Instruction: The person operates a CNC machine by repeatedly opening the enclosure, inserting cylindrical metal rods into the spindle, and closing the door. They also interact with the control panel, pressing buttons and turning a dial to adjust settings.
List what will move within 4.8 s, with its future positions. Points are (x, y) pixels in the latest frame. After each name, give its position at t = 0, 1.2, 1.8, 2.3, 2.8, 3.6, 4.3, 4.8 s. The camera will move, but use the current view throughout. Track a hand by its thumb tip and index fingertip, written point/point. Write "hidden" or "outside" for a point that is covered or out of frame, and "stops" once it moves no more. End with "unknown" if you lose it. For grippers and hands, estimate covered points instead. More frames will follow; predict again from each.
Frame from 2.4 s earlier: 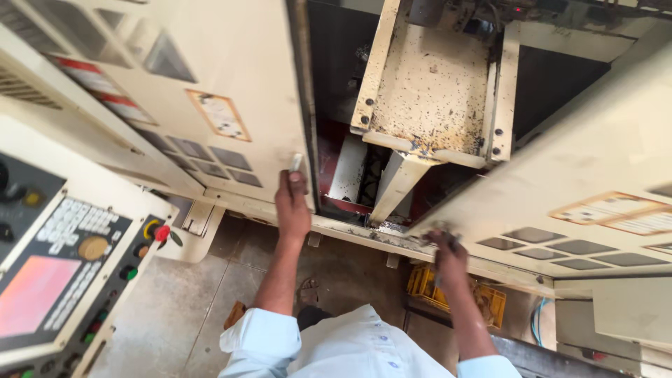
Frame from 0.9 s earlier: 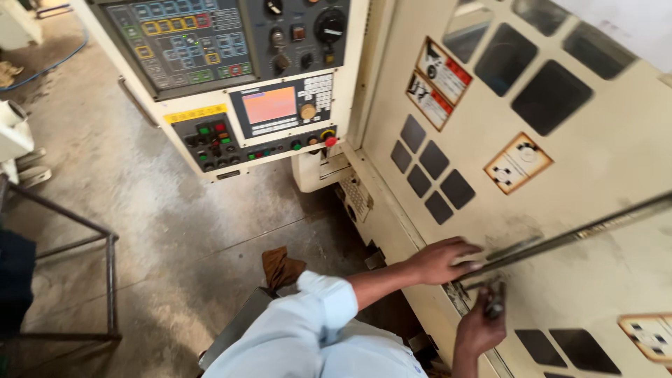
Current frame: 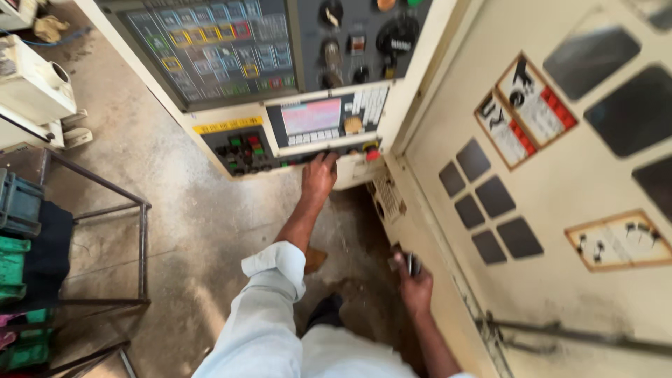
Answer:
cream sliding door with red warning labels: (598, 205) (598, 205) (598, 205) (598, 205) (598, 205) (598, 205) (608, 196) (585, 173)
cream sliding door with orange labels: (598, 365) (598, 365) (598, 365) (598, 365) (598, 365) (598, 365) (598, 365) outside
bunch of cylindrical metal rods: (412, 265) (429, 292) (416, 271) (434, 290) (448, 306) (452, 311) outside (532, 358)
left hand: (333, 166)/(338, 155) (360, 217)/(361, 210) (341, 201)/(342, 196) (342, 209)/(343, 203) (368, 219)/(357, 215) (387, 241)/(395, 230) (593, 339)/(570, 323) (571, 309)/(552, 298)
right hand: (397, 255)/(397, 255) (415, 280)/(412, 275) (401, 260)/(400, 256) (420, 278)/(417, 273) (436, 291)/(432, 286) (439, 298)/(435, 291) (550, 361)/(538, 355) (526, 336)/(516, 330)

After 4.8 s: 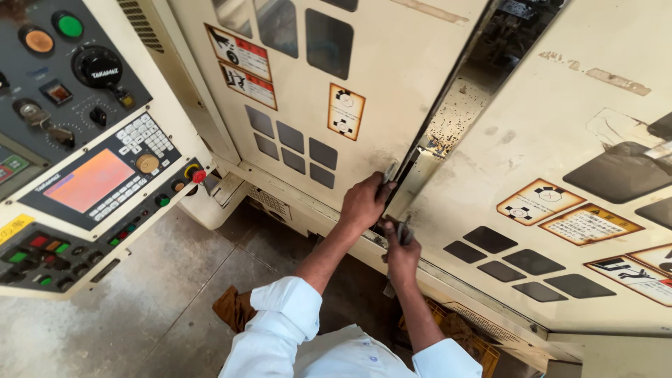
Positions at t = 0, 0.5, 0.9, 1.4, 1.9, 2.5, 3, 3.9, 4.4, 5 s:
cream sliding door with red warning labels: (336, 89) (293, 75) (284, 75) (335, 83) (346, 84) (357, 89) (354, 89) (350, 91) (339, 103) (337, 104)
cream sliding door with orange labels: (567, 194) (561, 168) (511, 144) (398, 203) (452, 202) (446, 179) (440, 177) hidden hidden hidden
bunch of cylindrical metal rods: (403, 234) (363, 223) (370, 232) (387, 185) (400, 188) (411, 194) (412, 194) (415, 188) stops
left hand: (392, 183)/(381, 186) (352, 167)/(343, 171) (342, 165)/(332, 171) (218, 176)/(212, 167) (141, 82)/(116, 67) (116, 31)/(88, 1) (123, 23)/outside (147, 105)/(116, 92) outside outside
right hand: (389, 223)/(385, 225) (348, 213)/(346, 215) (355, 223)/(350, 229) (368, 174)/(370, 168) (383, 183)/(382, 180) (390, 188)/(391, 185) (393, 186)/(393, 184) (393, 180)/(396, 178) (387, 171)/(390, 169) (384, 175)/(388, 172)

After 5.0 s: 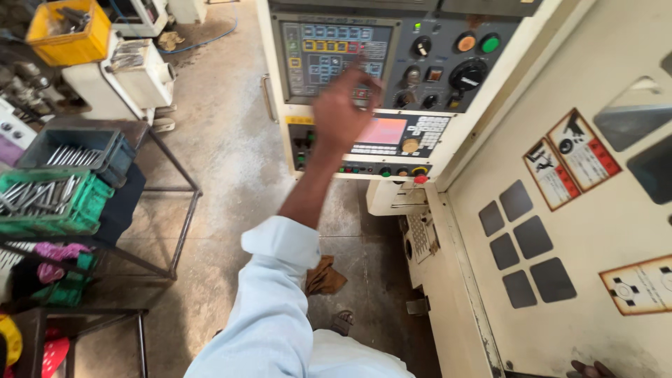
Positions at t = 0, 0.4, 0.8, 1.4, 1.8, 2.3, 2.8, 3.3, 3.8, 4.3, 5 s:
cream sliding door with red warning labels: (614, 247) (650, 248) (623, 237) stops
bunch of cylindrical metal rods: outside outside outside (497, 335) (497, 359) (483, 319) (473, 290) (456, 263) (456, 266) (443, 278) (433, 293)
left hand: (378, 86)/(374, 72) (511, 72)/(510, 50) (506, 69)/(510, 43) (517, 61)/(521, 29) (507, 53)/(518, 24) (508, 54)/(516, 24) (519, 59)/(520, 40) (504, 68)/(513, 46) (508, 62)/(513, 30) (389, 113)/(382, 109) (370, 78)/(362, 39)
right hand: (578, 343)/(583, 346) (586, 373)/(592, 374) (541, 353)/(546, 352) (473, 315)/(474, 307) (476, 343)/(473, 335) (453, 297)/(453, 297) (447, 273)/(449, 273) (435, 254)/(432, 250) (436, 260)/(432, 257) (422, 271)/(419, 268) (413, 286)/(409, 283)

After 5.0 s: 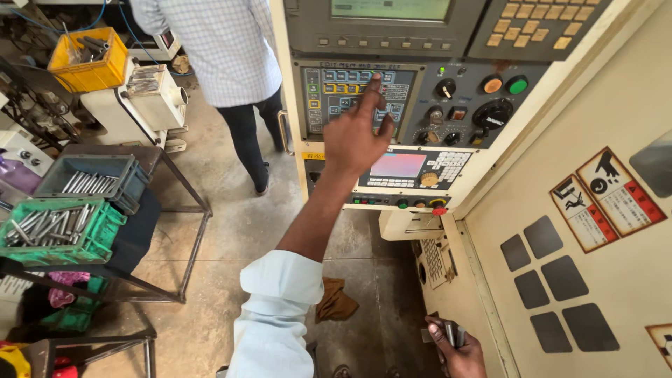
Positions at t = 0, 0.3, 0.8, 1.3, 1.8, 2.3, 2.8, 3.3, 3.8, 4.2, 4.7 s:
bunch of cylindrical metal rods: (454, 335) (454, 338) (464, 342) (470, 335) (468, 330) (466, 325) (447, 302) (396, 281) (357, 287) (345, 309) (349, 312)
left hand: (386, 117)/(378, 79) (433, 160)/(429, 144) (529, 103)/(545, 80) (538, 104)/(547, 69) (540, 101)/(549, 66) (508, 203)/(504, 186) (387, 262)/(381, 258) (363, 264)/(361, 260) (312, 220)/(304, 213) (322, 210)/(313, 200) (323, 207)/(318, 198)
right hand: (432, 327)/(427, 322) (434, 331)/(430, 326) (444, 331)/(439, 328) (447, 324)/(443, 319) (446, 319)/(441, 317) (443, 317)/(440, 314) (424, 298)/(422, 292) (379, 279)/(376, 274) (341, 280)/(342, 274) (329, 302)/(331, 296) (333, 305)/(335, 299)

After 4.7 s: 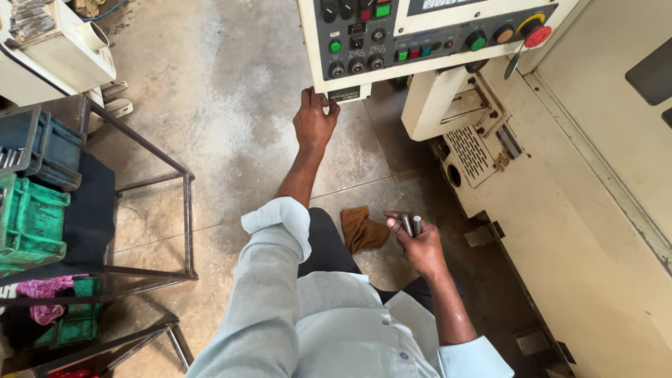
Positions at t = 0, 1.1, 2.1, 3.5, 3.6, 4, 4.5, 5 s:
bunch of cylindrical metal rods: (412, 226) (397, 200) (383, 172) (488, 91) (511, 85) (536, 101) (498, 133) (488, 146)
left hand: (333, 104)/(323, 91) (407, 208)/(401, 218) (392, 181)/(394, 186) (506, 108)/(500, 112) (528, 104)/(529, 99) (563, 105)/(546, 133) (522, 129)/(508, 159) (509, 148)/(501, 175)
right hand: (388, 222)/(386, 216) (400, 179)/(389, 172) outside outside outside outside outside outside

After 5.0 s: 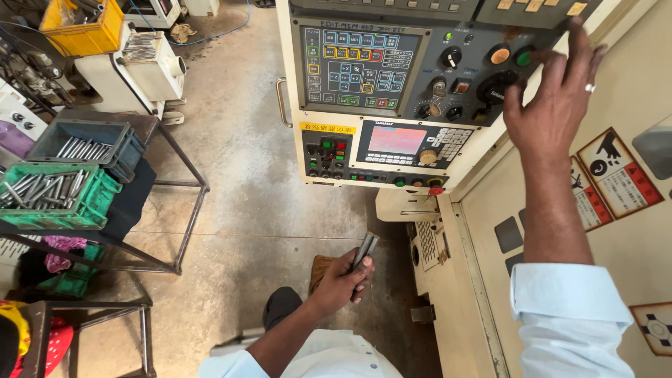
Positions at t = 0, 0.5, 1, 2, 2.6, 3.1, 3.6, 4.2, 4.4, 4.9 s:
cream sliding door with red warning labels: (635, 268) (635, 268) (635, 268) (635, 268) (635, 268) (635, 268) (635, 268) (635, 268) outside (649, 246)
bunch of cylindrical metal rods: (363, 253) (359, 250) (374, 264) (420, 292) (428, 293) (422, 294) outside outside outside (574, 365)
left hand: (370, 258)/(368, 271) (373, 264)/(365, 265) (380, 293)/(380, 289) (361, 157)/(362, 145) (357, 147)/(358, 135) (343, 128)/(341, 85) (362, 143)/(356, 110) (481, 279)/(500, 255) (494, 297)/(514, 276) (501, 318)/(520, 299)
right hand: (529, 95)/(538, 69) (403, 207)/(392, 202) (374, 251)/(352, 260) (425, 265)/(406, 273) (433, 268)/(415, 276) (428, 267)/(410, 275) (555, 364)/(552, 351) outside outside (570, 355)/(581, 349)

